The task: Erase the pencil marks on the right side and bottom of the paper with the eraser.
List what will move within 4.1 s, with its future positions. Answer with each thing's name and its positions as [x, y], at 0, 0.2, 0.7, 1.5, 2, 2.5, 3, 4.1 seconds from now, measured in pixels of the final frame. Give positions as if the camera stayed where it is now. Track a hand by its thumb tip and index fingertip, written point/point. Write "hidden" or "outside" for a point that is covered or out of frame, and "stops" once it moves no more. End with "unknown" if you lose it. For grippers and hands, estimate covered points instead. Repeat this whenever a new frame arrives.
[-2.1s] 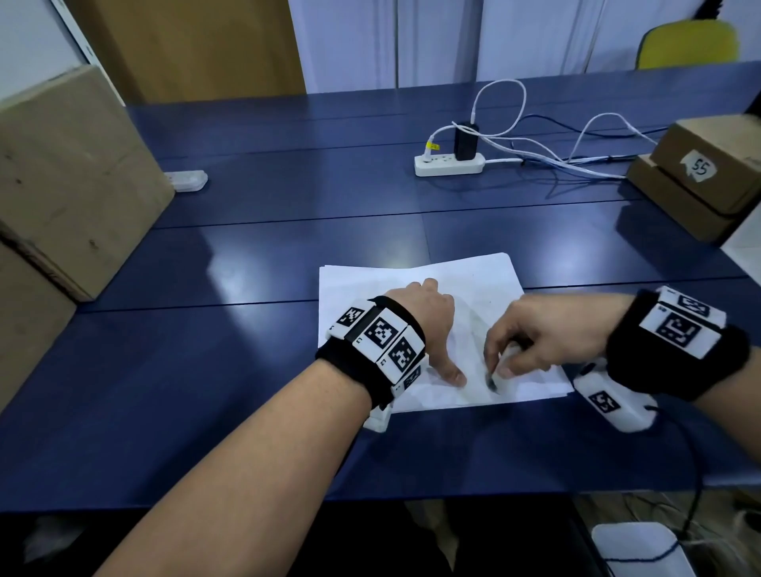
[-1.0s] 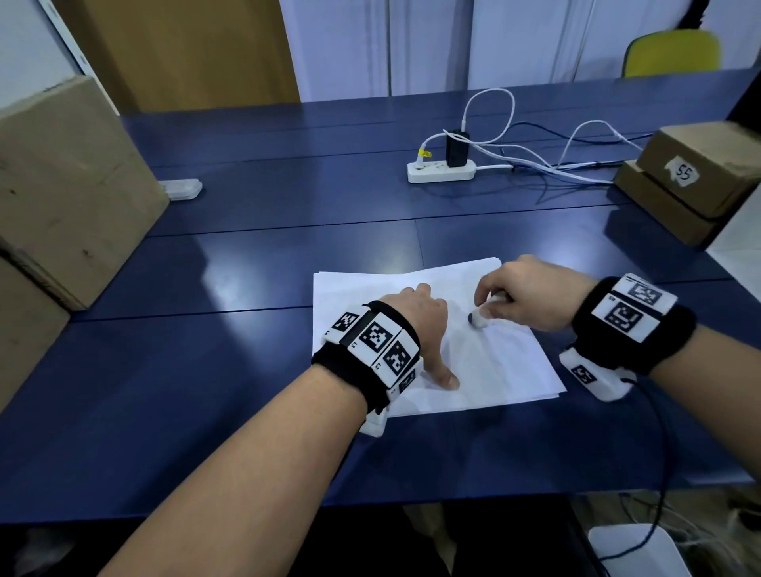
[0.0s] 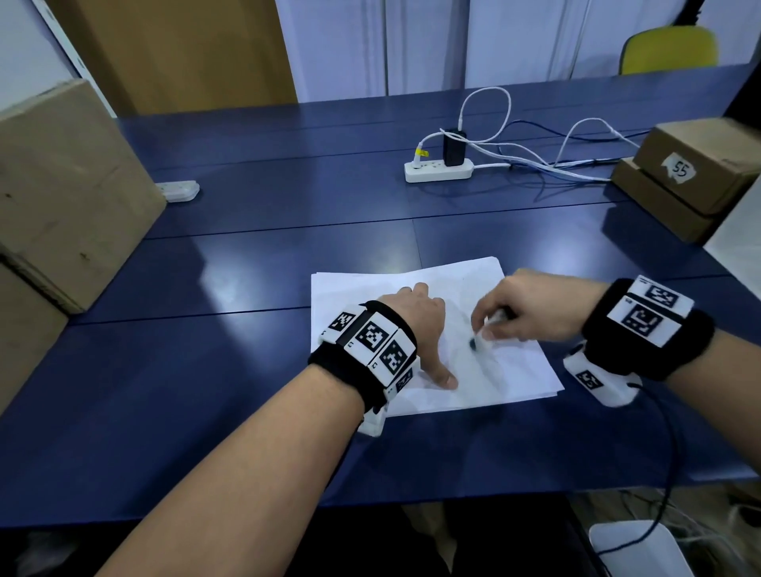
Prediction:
white eraser: [484, 334] [491, 362] [482, 333] [502, 364] [491, 348] [491, 321] [494, 318] [515, 373]
left hand: [455, 389]/[427, 324] [456, 389]/[428, 324] [456, 389]/[435, 322] [471, 388]/[437, 322] stops
right hand: [482, 336]/[475, 337] [488, 361]/[481, 360] [480, 331]/[477, 329] [495, 366]/[489, 363] [486, 346]/[481, 346] [484, 317]/[481, 317] [487, 314]/[484, 312] [509, 379]/[500, 377]

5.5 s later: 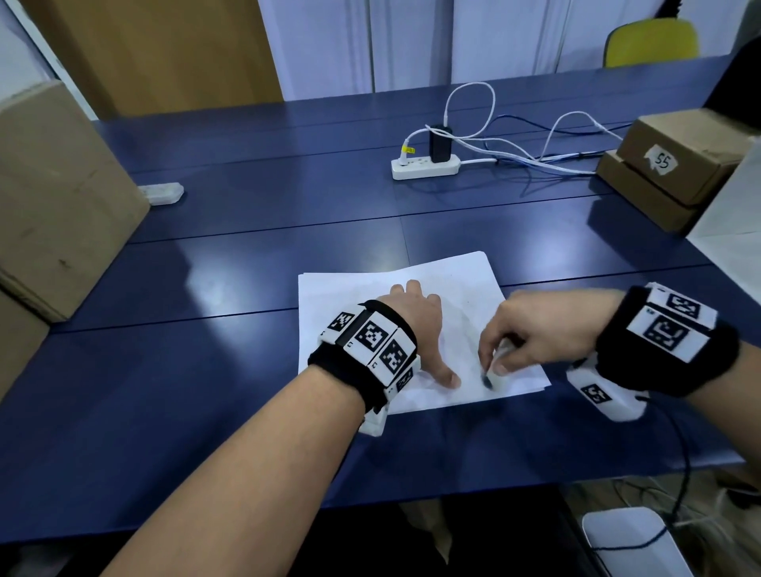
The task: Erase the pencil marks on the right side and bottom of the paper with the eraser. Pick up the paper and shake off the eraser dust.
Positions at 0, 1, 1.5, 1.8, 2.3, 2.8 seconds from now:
white eraser: [497, 365] [494, 314] [489, 310] [491, 310] [520, 307] hidden
left hand: [459, 386]/[423, 317] [458, 385]/[423, 319] [460, 386]/[424, 320] [458, 384]/[422, 320] [457, 376]/[419, 311] [330, 338]/[280, 331]
right hand: [492, 369]/[484, 368] [486, 320]/[488, 317] [488, 314]/[486, 314] [489, 319]/[488, 316] [511, 327]/[519, 318] [545, 303]/[565, 313]

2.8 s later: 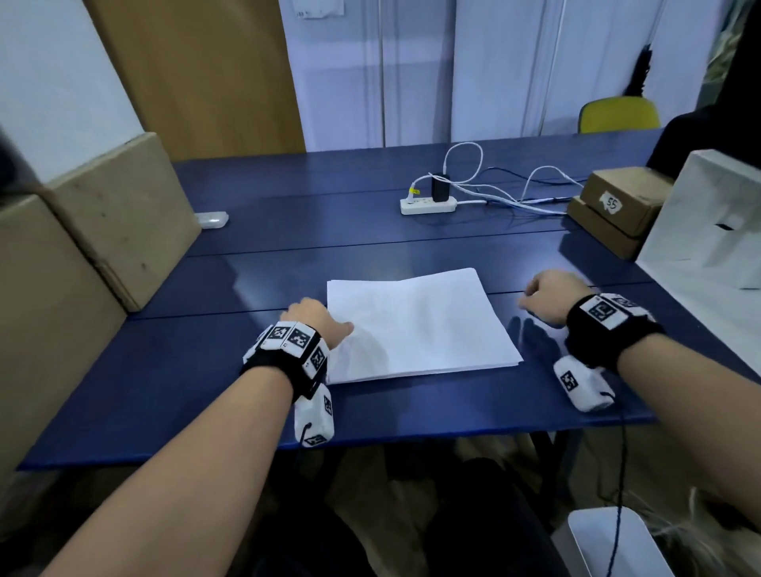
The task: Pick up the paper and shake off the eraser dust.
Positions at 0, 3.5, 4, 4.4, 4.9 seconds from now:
white sheet of paper: [416, 326] [617, 571] [627, 563] [602, 570] [610, 566]
left hand: [351, 326]/[311, 322] [562, 543]/[548, 548] [561, 534]/[546, 536] [564, 558]/[538, 550] [569, 537]/[562, 544]
right hand: [518, 300]/[534, 310] [579, 541]/[565, 525] [602, 537]/[572, 521] [615, 528]/[604, 522] [628, 516]/[619, 554]

